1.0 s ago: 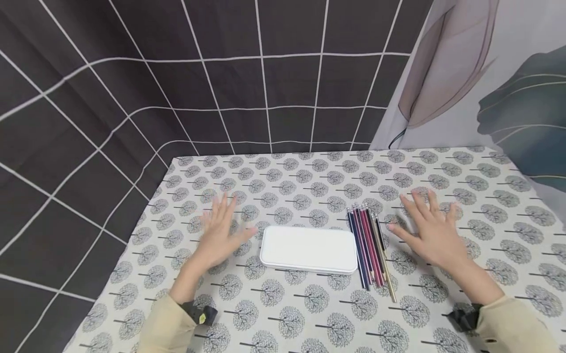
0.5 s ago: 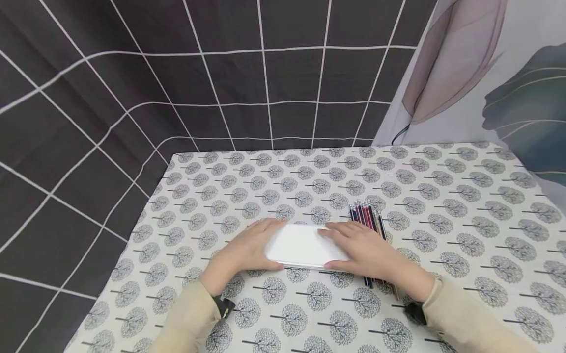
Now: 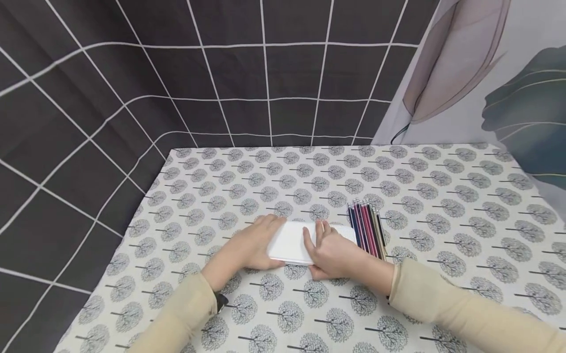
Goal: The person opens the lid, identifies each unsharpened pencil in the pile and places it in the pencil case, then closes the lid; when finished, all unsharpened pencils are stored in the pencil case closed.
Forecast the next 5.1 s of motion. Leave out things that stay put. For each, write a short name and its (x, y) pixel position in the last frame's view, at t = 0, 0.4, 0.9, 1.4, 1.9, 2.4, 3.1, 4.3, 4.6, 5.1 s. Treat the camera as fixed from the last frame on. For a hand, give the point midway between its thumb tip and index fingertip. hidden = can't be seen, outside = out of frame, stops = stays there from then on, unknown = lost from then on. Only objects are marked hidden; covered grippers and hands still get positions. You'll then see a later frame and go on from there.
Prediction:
white plastic pencil case: (307, 243) (312, 240) (313, 239) (307, 241) (309, 226) stops
dark blue striped pencil: (358, 246) (358, 246) (358, 246) (358, 246) (358, 246) (358, 246) (358, 246) (358, 244) (355, 238) (372, 209)
left hand: (289, 242) (290, 242) (290, 243) (282, 240) (270, 229) (275, 229) (273, 230) (274, 230) (273, 234) (276, 243)
right hand: (310, 249) (302, 252) (301, 254) (321, 246) (332, 191) (338, 187) (364, 243) (359, 226) (361, 227) (374, 210)

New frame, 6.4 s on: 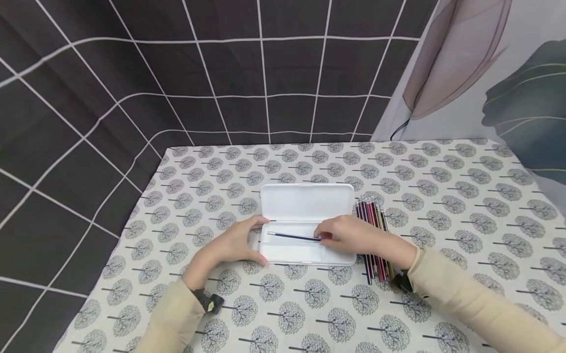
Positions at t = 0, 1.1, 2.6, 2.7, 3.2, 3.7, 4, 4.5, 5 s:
dark blue striped pencil: (364, 246) (364, 246) (372, 199) (371, 198) (337, 211) (308, 232) (308, 239) stops
right hand: (322, 241) (369, 239) (375, 204) (374, 200) (342, 217) (333, 239) (331, 242) (340, 237) (362, 228)

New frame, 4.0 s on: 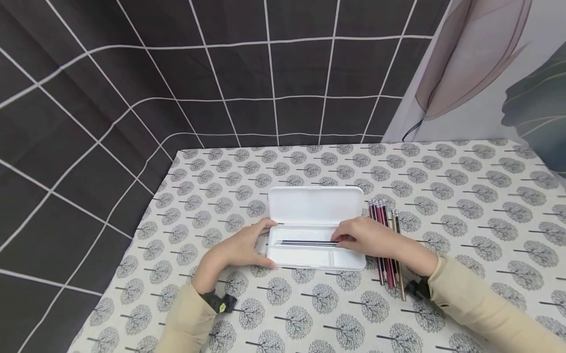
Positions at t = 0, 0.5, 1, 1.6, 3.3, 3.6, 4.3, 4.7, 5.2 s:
red striped pencil: hidden hidden (377, 247) (377, 245) (362, 205) (351, 208) (314, 239) stops
right hand: (339, 246) (348, 241) (371, 232) (376, 229) (367, 199) (352, 208) (338, 247) (342, 245) (346, 246)

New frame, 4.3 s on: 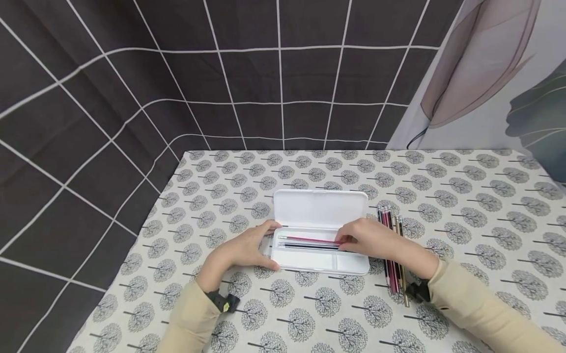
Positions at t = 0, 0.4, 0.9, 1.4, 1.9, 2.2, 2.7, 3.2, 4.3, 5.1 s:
red striped pencil: hidden hidden hidden (390, 252) (390, 252) (387, 251) (388, 240) (365, 208) (319, 237) (321, 239)
right hand: (342, 250) (346, 249) (350, 250) (379, 238) (392, 241) (386, 241) (390, 229) (371, 207) (345, 244) (386, 231)

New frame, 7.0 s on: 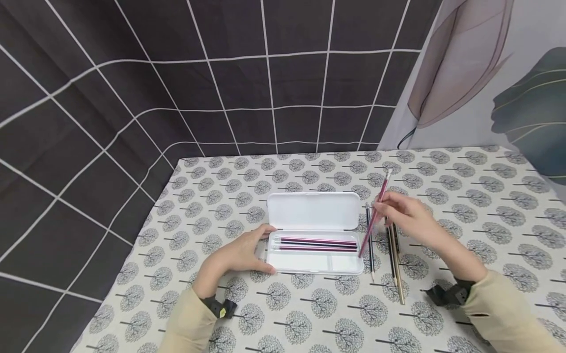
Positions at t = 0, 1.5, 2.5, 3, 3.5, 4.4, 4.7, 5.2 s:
pink striped pencil: (374, 213) (315, 244) stops
yellow pencil: (396, 263) (396, 263) (396, 263) (396, 263) (389, 259) (346, 214) (329, 224) (315, 243)
right hand: (379, 209) (339, 251) (378, 239) (399, 248) (394, 248) (350, 204) (335, 227) (338, 246)

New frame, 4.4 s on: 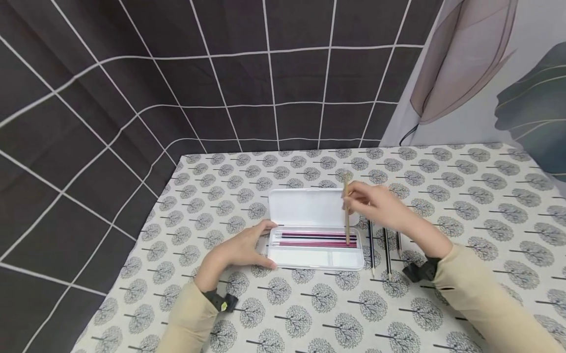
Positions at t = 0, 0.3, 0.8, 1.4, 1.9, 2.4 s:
yellow pencil: (347, 211) (330, 220) (316, 239) stops
left hand: (281, 247) (281, 247) (280, 247) (274, 196) (285, 190) (280, 202)
right hand: (350, 201) (335, 223) (339, 243) (365, 205) (358, 190) (361, 204)

